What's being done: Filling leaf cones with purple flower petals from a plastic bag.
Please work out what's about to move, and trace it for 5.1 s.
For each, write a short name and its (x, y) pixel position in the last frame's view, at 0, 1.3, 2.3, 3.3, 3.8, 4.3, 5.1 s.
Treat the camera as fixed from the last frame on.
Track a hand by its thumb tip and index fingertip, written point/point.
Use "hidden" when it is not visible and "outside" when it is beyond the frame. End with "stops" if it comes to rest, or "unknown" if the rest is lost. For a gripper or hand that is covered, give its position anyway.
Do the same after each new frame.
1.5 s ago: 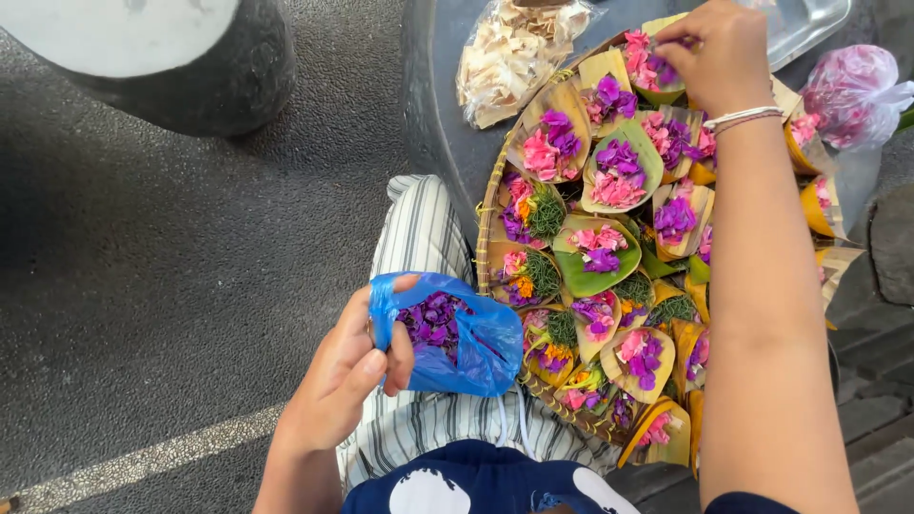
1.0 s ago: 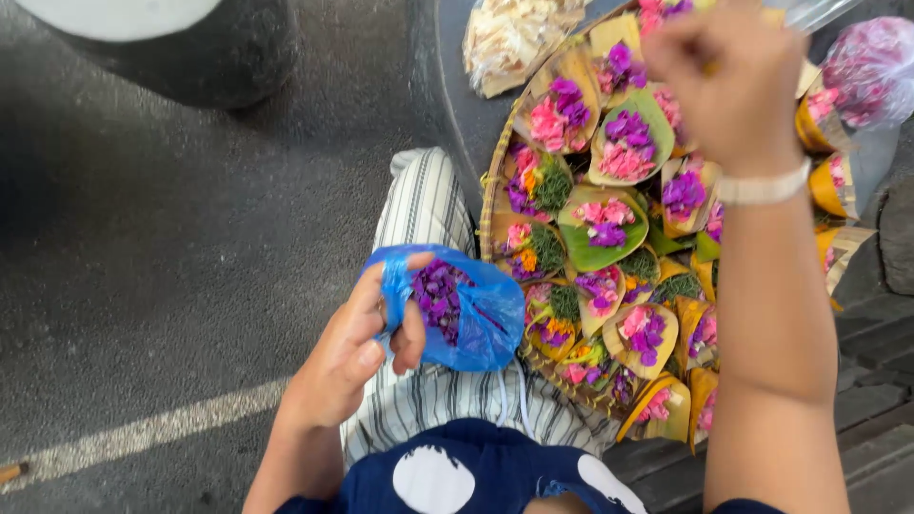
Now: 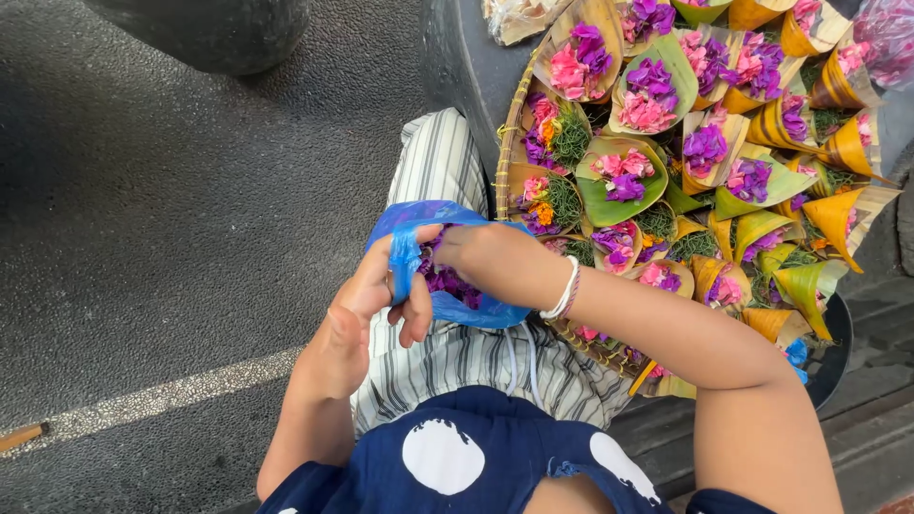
blue plastic bag of purple petals: (436, 264) (476, 256) (422, 271) (480, 267) (464, 262) (459, 257) (437, 275)
pinch of purple petals: hidden (755, 3) outside stops
pinch of purple petals: hidden hidden hidden (770, 72) outside (823, 0) (823, 0)
left hand: (323, 314)/(429, 229) (342, 264)/(422, 211) (340, 329)/(440, 227) (351, 293)/(433, 225) (329, 261)/(403, 225) (334, 266)/(401, 229) (330, 285)/(427, 220)
right hand: (462, 271)/(449, 266) (790, 3)/outside (455, 270)/(432, 249) (641, 148)/(626, 130) (765, 24)/(760, 11) (785, 34)/(785, 17) (431, 279)/(427, 257)

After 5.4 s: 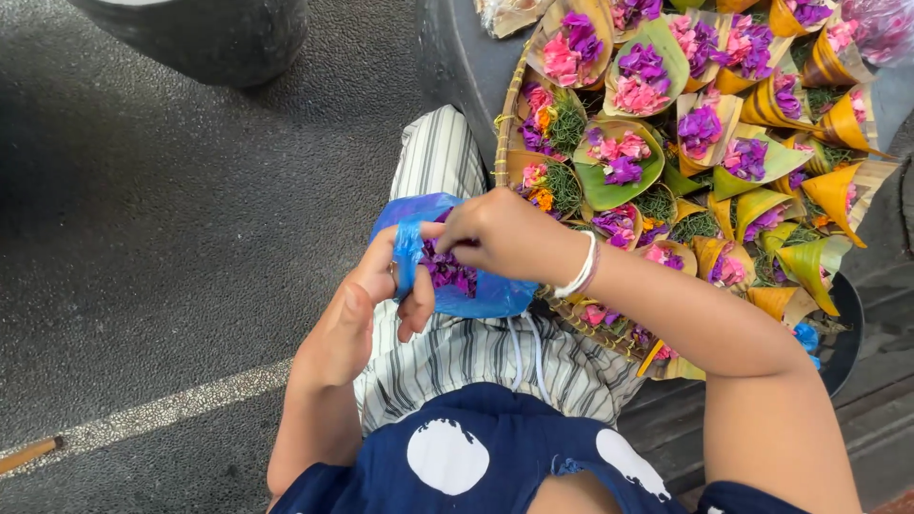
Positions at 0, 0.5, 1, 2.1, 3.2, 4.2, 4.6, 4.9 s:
blue plastic bag of purple petals: (446, 263) (459, 272) (476, 284) (475, 245) (468, 255) (481, 259) (479, 249) (486, 233)
pinch of purple petals: hidden hidden (800, 91) (858, 46) stops
pinch of purple petals: hidden hidden hidden hidden (455, 234) (853, 123) (865, 117) (865, 117)
left hand: (342, 288)/(433, 226) (352, 297)/(437, 238) (360, 276)/(427, 233) (377, 237)/(421, 201) (365, 274)/(452, 211) (387, 246)/(438, 214) (383, 238)/(432, 205) (383, 235)/(437, 198)
right hand: (457, 258)/(441, 249) (447, 271)/(440, 269) (790, 95)/(789, 76) (862, 53)/(865, 41) (470, 248)/(451, 232) (849, 133)/(828, 122) (843, 119)/(846, 108) (872, 105)/(869, 91)

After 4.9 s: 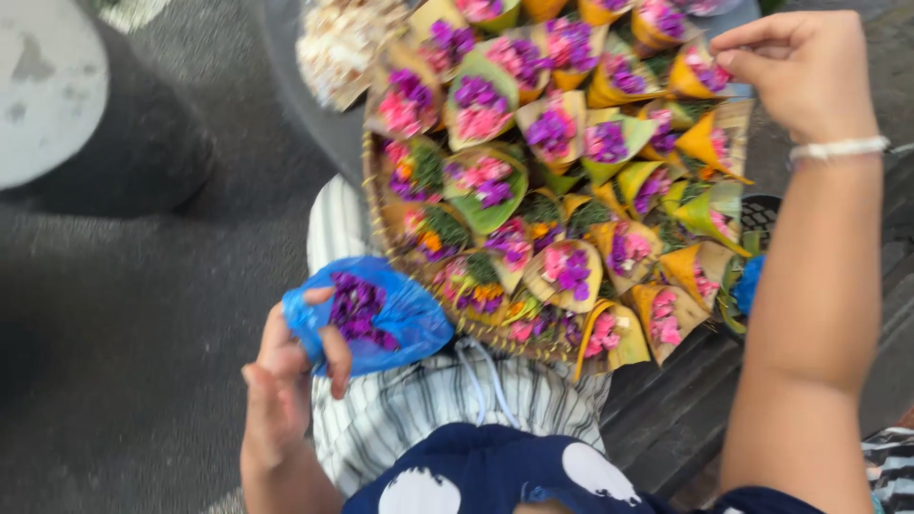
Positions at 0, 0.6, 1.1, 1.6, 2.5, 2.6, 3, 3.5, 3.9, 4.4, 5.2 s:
blue plastic bag of purple petals: (368, 316) (301, 327) (307, 342) (321, 337) (372, 322) (371, 317) (372, 316) (373, 311) (310, 323) (306, 325) (377, 316)
pinch of purple petals: hidden hidden hidden hidden (769, 129) (749, 125) (726, 121) (747, 124) stops
left hand: (237, 372)/(319, 291) (211, 410)/(330, 298) (222, 408)/(328, 303) (210, 411)/(320, 301) (210, 364)/(305, 276) (211, 360)/(300, 274) (216, 367)/(295, 283) (228, 389)/(324, 285) (205, 442)/(333, 320) (205, 438)/(334, 324) (219, 392)/(330, 300)
right hand: (726, 63)/(719, 51) (363, 352)/(355, 354) (368, 329)/(340, 323) (365, 322)/(343, 317) (778, 131)/(774, 112) (765, 121)/(763, 108) (730, 119)/(719, 104) (571, 225)/(543, 205) (370, 324)/(368, 320) (361, 340)/(355, 332) (604, 229)/(587, 196)

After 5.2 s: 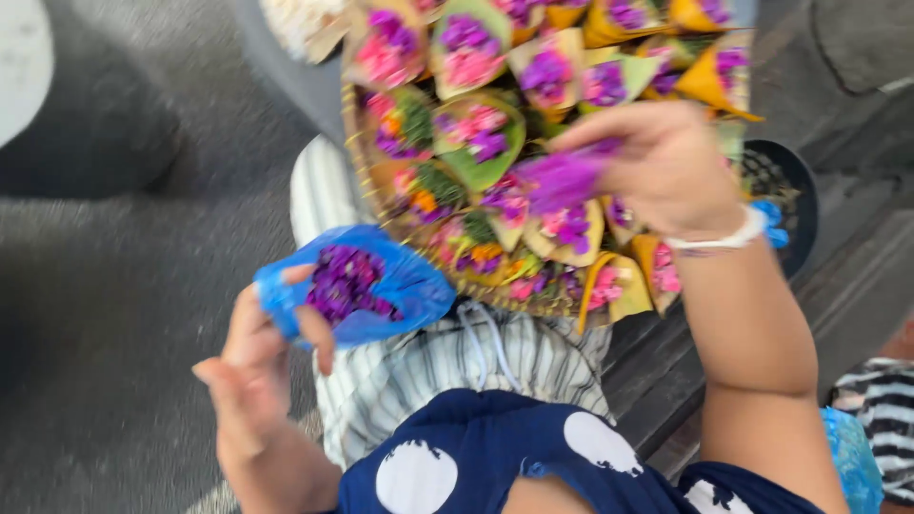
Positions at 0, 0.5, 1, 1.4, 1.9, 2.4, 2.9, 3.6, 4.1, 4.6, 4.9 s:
blue plastic bag of purple petals: (357, 286) (348, 285) (352, 271) (358, 270) (360, 278) (335, 295) (318, 302) (347, 288) (364, 278) (370, 290) (380, 295)
pinch of purple petals: (564, 177) (749, 130) (740, 118) (742, 116) (737, 135) stops
pinch of purple petals: hidden hidden hidden hidden hidden hidden hidden (765, 187) (735, 200) (722, 206) (722, 206)
left hand: (193, 371)/(308, 274) (176, 334)/(268, 243) (179, 326)/(268, 237) (186, 323)/(273, 233) (182, 346)/(279, 244) (194, 371)/(303, 254) (195, 380)/(315, 268) (175, 347)/(280, 249) (195, 336)/(287, 243) (198, 366)/(296, 261) (228, 384)/(333, 271)
right hand: (583, 174)/(564, 140) (746, 134)/(744, 118) (736, 113)/(734, 104) (734, 118)/(744, 106) (777, 123)/(783, 105) (362, 303)/(346, 311) (332, 343)/(335, 354) (747, 187)/(737, 173) (711, 197)/(720, 171) (728, 201)/(727, 173) (685, 226)/(692, 215)

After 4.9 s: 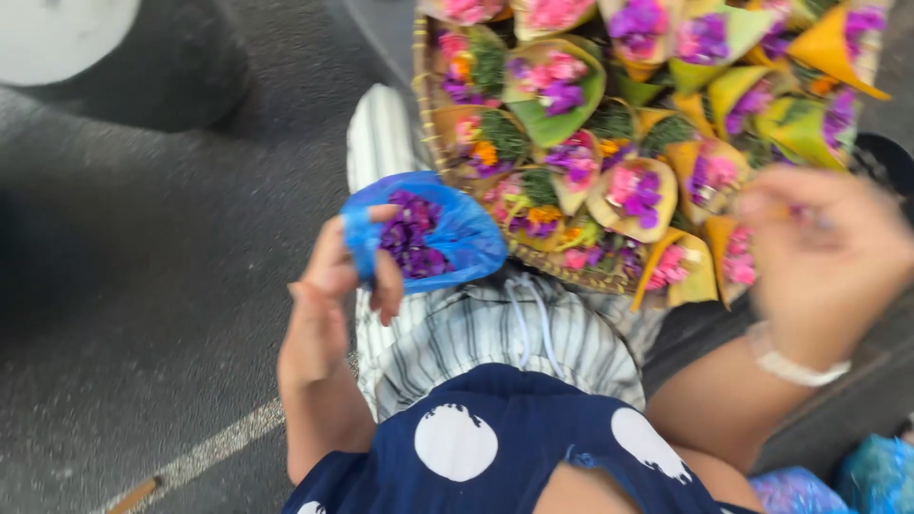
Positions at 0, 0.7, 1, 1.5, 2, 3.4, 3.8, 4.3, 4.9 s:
blue plastic bag of purple petals: (423, 234) (369, 228) (370, 229) (386, 228) (412, 222) (412, 219) (386, 223) (386, 236) (387, 244)
pinch of purple petals: hidden hidden hidden hidden (708, 239) (676, 247) stops
left hand: (274, 292)/(378, 209) (242, 305)/(364, 223) (248, 304)/(364, 223) (249, 304)/(361, 222) (249, 269)/(342, 194) (253, 296)/(349, 206) (284, 312)/(393, 223) (278, 321)/(385, 232) (249, 325)/(378, 227)
right hand: (753, 201)/(762, 190) (392, 252)/(391, 229) (399, 241)/(386, 229) (398, 247)/(376, 225) (721, 249)/(720, 225) (732, 231)/(737, 220) (421, 236)/(405, 226) (426, 239)/(413, 223) (379, 244)/(366, 234)

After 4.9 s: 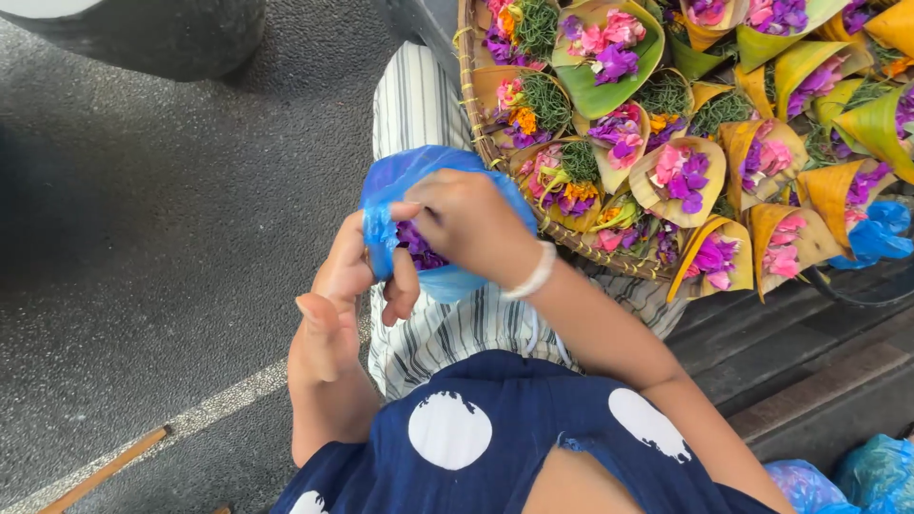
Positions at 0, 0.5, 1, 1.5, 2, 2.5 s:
blue plastic bag of purple petals: (426, 226) (417, 211) (432, 220) (458, 201) (406, 208) hidden
pinch of purple petals: hidden (413, 215) (775, 210) (797, 220) (851, 207) (851, 207)
left hand: (287, 309)/(410, 208) (273, 304)/(388, 204) (271, 301)/(358, 193) (313, 255)/(364, 160) (296, 244)/(329, 157) unknown
right hand: (407, 225)/(393, 214) (424, 225)/(411, 209) (761, 232)/(769, 218) (779, 242)/(781, 214) (842, 233)/(847, 218) (643, 339)/(777, 259)

